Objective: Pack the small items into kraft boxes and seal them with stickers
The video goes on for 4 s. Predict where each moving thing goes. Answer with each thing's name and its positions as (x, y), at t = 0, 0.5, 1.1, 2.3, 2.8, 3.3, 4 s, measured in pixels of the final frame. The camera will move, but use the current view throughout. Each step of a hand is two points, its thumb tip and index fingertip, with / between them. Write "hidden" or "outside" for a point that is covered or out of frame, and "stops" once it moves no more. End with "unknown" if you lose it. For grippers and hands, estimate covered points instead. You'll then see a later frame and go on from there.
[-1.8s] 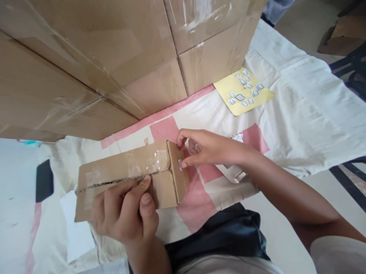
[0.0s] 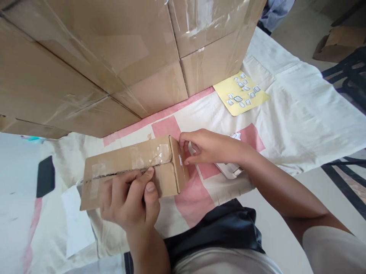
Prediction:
closed kraft box with sticker: (134, 171) (144, 158) (157, 153) hidden hidden hidden hidden
kraft box with notched flaps: hidden (14, 122) (14, 122) (14, 122) (14, 122) (14, 122) (23, 112)
white tape dispenser: (230, 169) (218, 155) (184, 110) (190, 108) stops
left hand: (148, 180)/(152, 171) (148, 183)/(152, 177) (146, 189)/(151, 186) (161, 191)/(162, 185) (26, 205)/(19, 201) (39, 137)/(41, 139) (34, 131)/(41, 134)
right hand: (186, 162)/(185, 153) (222, 163)/(222, 140) (190, 113)/(176, 101) unknown

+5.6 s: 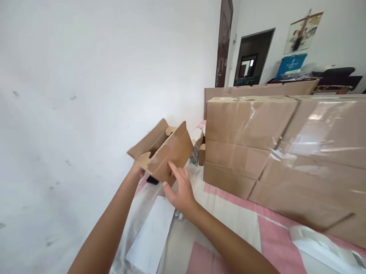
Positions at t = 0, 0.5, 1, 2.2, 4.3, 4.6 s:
kraft box with notched flaps: (164, 152) outside outside outside hidden hidden
pink, white and teal soft packet: hidden hidden (290, 271) hidden outside outside
right hand: (169, 183)/(171, 165) outside outside/(315, 256) unknown

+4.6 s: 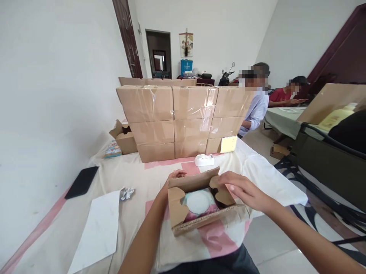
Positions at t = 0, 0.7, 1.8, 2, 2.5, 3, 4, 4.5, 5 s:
kraft box with notched flaps: (201, 202) (190, 210) (177, 195) (175, 196) (177, 191) (173, 190) (172, 186) (172, 186) (169, 188)
left hand: (182, 170)/(187, 172) (170, 202)/(171, 207) (154, 202)/(154, 197) (165, 236)/(159, 226) (181, 201)/(183, 191) (180, 196)/(180, 188) (183, 198)/(179, 188) (183, 197)/(180, 187) (225, 183)/(220, 166)
right hand: (230, 188)/(218, 187) (226, 198)/(225, 187) (209, 184)/(202, 184) (209, 183)/(203, 184) (219, 160)/(213, 156) (212, 158)/(211, 161) (211, 164)/(213, 168) (210, 163)/(214, 165) (213, 164)/(216, 166)

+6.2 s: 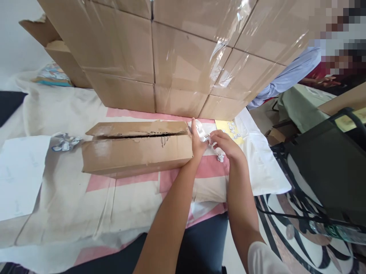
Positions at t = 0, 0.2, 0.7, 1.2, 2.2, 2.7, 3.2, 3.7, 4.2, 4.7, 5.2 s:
right hand: (210, 138)/(210, 141) (210, 139)/(211, 142) (209, 142)/(212, 145) (208, 132)/(213, 144) (207, 140)/(218, 139) stops

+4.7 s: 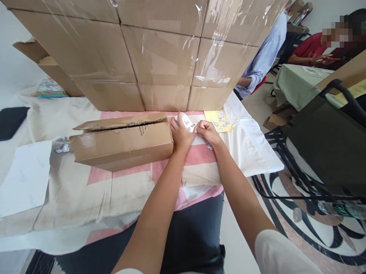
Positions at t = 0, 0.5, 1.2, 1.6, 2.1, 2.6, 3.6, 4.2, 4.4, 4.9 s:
kraft box with notched flaps: (123, 142) (123, 142) (123, 142) (123, 142) (123, 142) (123, 142) (138, 140) (120, 138) (120, 138) (130, 134)
piece of clear tape: (196, 129) (196, 128) (195, 124) (194, 123) (101, 169) (72, 160) (64, 121) (83, 117) (82, 118) (85, 126)
left hand: (194, 131)/(179, 114) (196, 128)/(180, 114) (171, 205)/(177, 205) (169, 207)/(172, 203) (109, 208)/(114, 167) (92, 169)/(103, 167) (85, 132)/(103, 123) (89, 132)/(101, 121) (91, 135)/(101, 123) (95, 137)/(99, 118)
right hand: (194, 129)/(205, 130) (196, 125)/(206, 129) (200, 119)/(206, 125) (196, 121)/(201, 124) (136, 187)/(134, 176) (97, 169)/(96, 169) (73, 112)/(48, 99) (92, 114)/(72, 85) (90, 115)/(72, 84) (96, 133)/(75, 110)

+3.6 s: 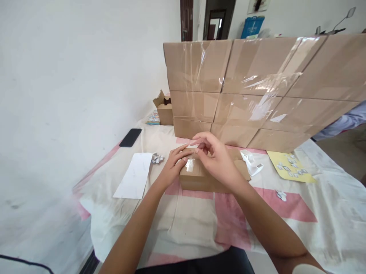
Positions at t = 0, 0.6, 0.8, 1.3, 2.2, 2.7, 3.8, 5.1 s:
kraft box with notched flaps: (213, 170) (202, 167) (201, 166) (210, 165) (206, 163) (203, 161) (205, 163) (208, 163)
piece of clear tape: (193, 154) (193, 150) (191, 150) (188, 154) (186, 154) (185, 154) (188, 154) (187, 157)
left hand: (185, 157)/(192, 152) (188, 158)/(194, 151) (187, 160)/(193, 153) (187, 162)/(191, 148) (184, 155)/(183, 159) (181, 153)/(179, 159) (185, 156)/(186, 156) (185, 160)/(186, 152)
right hand: (197, 149)/(192, 141) (197, 148)/(195, 131) (195, 148)/(193, 130) (194, 160)/(186, 143) (190, 153)/(188, 140) (194, 157)/(185, 146) (192, 147)/(191, 146) (191, 157)/(174, 146)

